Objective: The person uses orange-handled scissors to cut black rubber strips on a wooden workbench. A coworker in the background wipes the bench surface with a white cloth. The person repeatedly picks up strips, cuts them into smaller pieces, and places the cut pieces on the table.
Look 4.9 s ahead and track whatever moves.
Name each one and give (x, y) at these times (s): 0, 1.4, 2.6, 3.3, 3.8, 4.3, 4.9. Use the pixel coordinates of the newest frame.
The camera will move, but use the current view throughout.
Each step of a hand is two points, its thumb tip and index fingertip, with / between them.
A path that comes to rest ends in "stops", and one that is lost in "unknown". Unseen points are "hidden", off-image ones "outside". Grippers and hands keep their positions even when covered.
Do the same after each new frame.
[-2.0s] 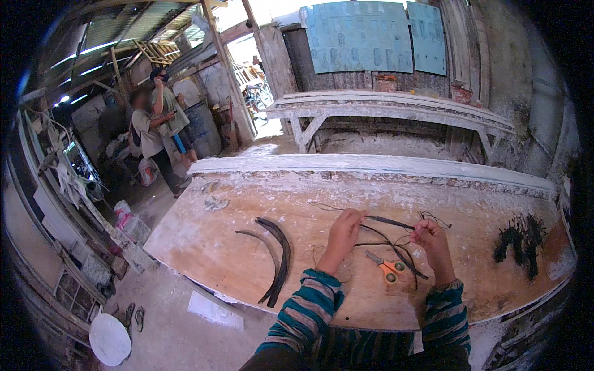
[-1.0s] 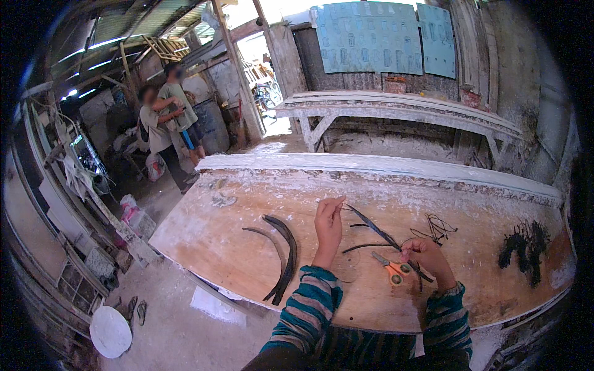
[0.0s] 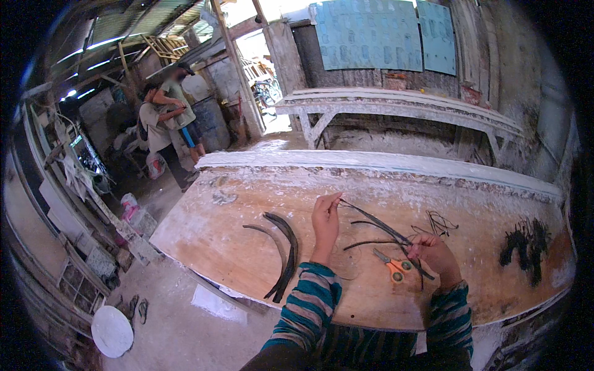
black rubber strip: (375, 220) (394, 214) (386, 210) (383, 216) (387, 213) (404, 236) (411, 216)
left hand: (337, 200)/(339, 193) (394, 238)/(393, 237) (389, 234)/(391, 235) (392, 234)/(390, 236) (395, 237)/(390, 238) stops
right hand: (414, 247)/(413, 249) (401, 242)/(399, 241) (397, 247)/(398, 240) (401, 239)/(399, 237) (398, 241)/(394, 242) (402, 241)/(400, 240) (404, 238)/(403, 240)

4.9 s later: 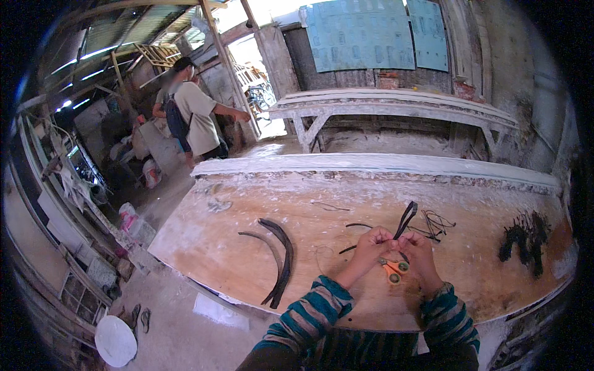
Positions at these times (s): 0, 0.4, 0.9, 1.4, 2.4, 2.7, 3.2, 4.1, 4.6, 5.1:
black rubber strip: (407, 217) (396, 221) (406, 214) (416, 222) (398, 232) (406, 229) (395, 235) (398, 237) (401, 234) (406, 233)

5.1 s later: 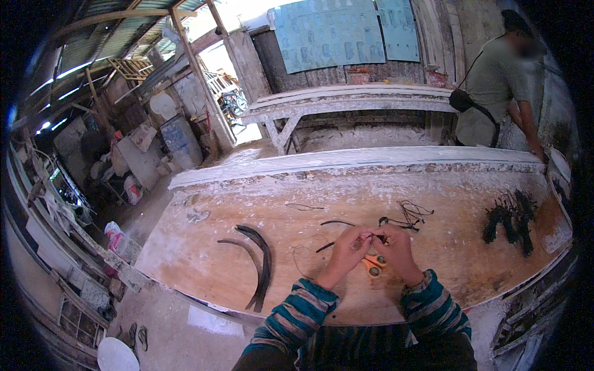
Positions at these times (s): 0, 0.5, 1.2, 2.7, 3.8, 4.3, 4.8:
black rubber strip: (381, 225) (374, 227) (369, 236) (370, 229) (375, 245) (363, 230) (367, 235)
left hand: (369, 239)/(369, 230) (367, 239)/(368, 232) (367, 234)/(368, 231) (368, 237)/(369, 232) (362, 242)/(368, 240) (362, 232)/(367, 231) (362, 228)/(365, 231)

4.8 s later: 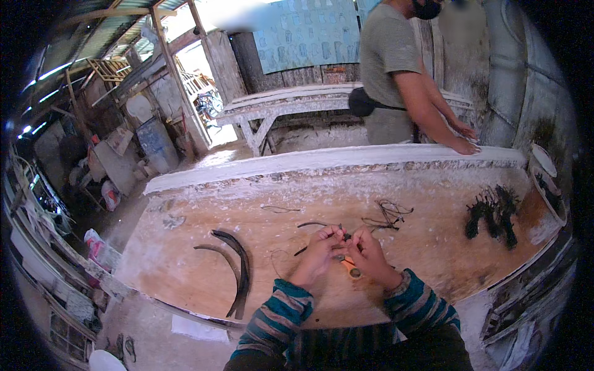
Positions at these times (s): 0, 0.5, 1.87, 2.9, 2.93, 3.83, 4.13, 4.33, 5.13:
black rubber strip: (346, 236) (347, 240) (343, 223) (330, 236) (326, 236) (371, 232) (366, 230) (349, 224) (344, 229)
left hand: (340, 229)/(343, 232) (342, 233)/(341, 227) (332, 230)/(330, 229) (317, 226)/(313, 226) (314, 225)/(312, 224) (361, 259)/(359, 256) (357, 250)/(354, 247) (332, 230)/(331, 227) (334, 233)/(334, 231)
right hand: (350, 244)/(355, 243) (347, 244)/(347, 239) (354, 239)/(353, 234) (346, 250)/(343, 243) (342, 255)/(338, 248) (376, 215)/(376, 210) (378, 217)/(377, 209) (367, 226)/(367, 219) (350, 240)/(354, 239)

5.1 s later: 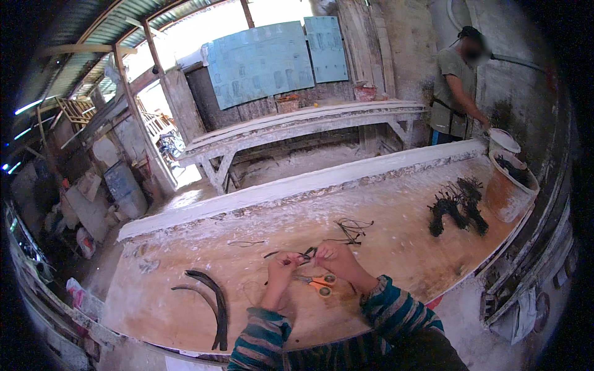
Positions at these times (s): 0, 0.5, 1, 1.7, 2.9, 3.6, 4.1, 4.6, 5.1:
black rubber strip: (308, 253) (334, 248) (289, 269) (312, 255) (298, 264) (310, 249) (328, 252) (327, 252) (310, 251)
left hand: (300, 258)/(300, 256) (328, 271)/(326, 269) (280, 251)/(279, 249) (306, 262)/(307, 261) (288, 252)/(287, 251) (306, 259)/(306, 257) (323, 270)/(321, 269) (334, 274)/(329, 277) (292, 251)/(288, 254)
right hand: (315, 262)/(319, 261) (342, 234)/(340, 228) (299, 289)/(298, 286) (317, 255)/(320, 254) (308, 280)/(309, 278) (317, 257)/(322, 256) (335, 241)/(334, 240) (332, 242)/(329, 238) (323, 251)/(323, 247)

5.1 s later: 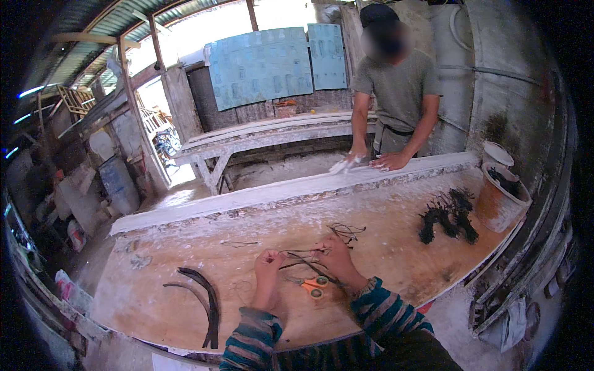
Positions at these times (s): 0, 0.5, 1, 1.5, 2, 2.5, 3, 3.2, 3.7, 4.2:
black rubber strip: (302, 253) (283, 271) (287, 271) (288, 273) (307, 256) (320, 256) (317, 255) (303, 254) (283, 270) (284, 266)
left hand: (284, 253)/(280, 256) (276, 252)/(276, 255) (285, 255)/(285, 257) (291, 259)/(293, 259) (300, 263)/(301, 263) (320, 276)/(320, 278) (310, 269)/(309, 272) (289, 256)/(288, 257) (275, 256)/(274, 257) (274, 254)/(271, 253)
right hand: (315, 255)/(314, 250) (293, 289)/(293, 282) (294, 290)/(297, 284) (294, 289)/(298, 285) (311, 260)/(314, 257) (323, 249)/(321, 245) (324, 248)/(323, 244) (318, 251)/(318, 248) (294, 284)/(292, 283) (294, 279)/(297, 281)

